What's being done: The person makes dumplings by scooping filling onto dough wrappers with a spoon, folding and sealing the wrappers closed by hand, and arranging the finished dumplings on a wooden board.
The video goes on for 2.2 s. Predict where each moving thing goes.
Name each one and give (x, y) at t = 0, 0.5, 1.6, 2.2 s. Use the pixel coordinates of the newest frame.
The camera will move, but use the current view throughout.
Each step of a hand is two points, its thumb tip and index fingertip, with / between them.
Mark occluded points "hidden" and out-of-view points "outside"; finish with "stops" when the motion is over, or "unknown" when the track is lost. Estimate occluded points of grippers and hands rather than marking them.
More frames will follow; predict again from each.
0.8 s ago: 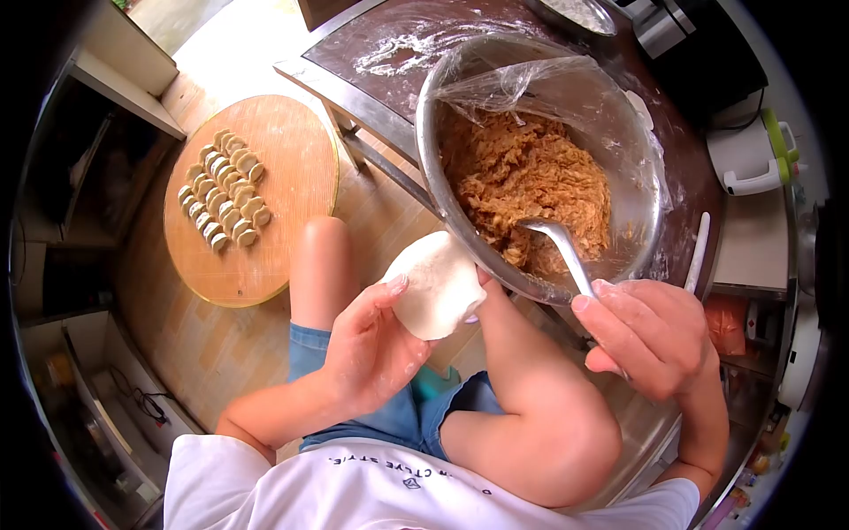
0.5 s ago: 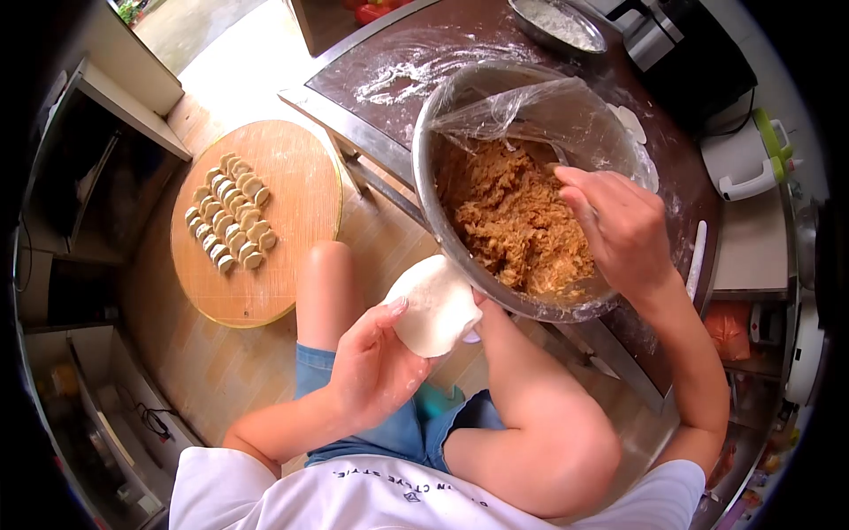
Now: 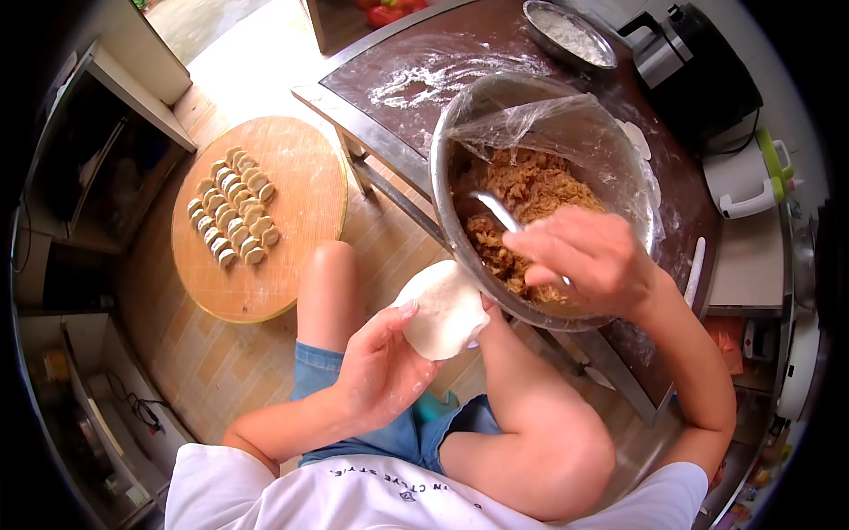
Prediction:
metal spoon: (512, 225) (580, 284) (583, 244) (574, 278)
right hand: (524, 275)/(523, 239) (597, 374)/(605, 334) (648, 346)/(629, 278) (648, 273)/(603, 274)

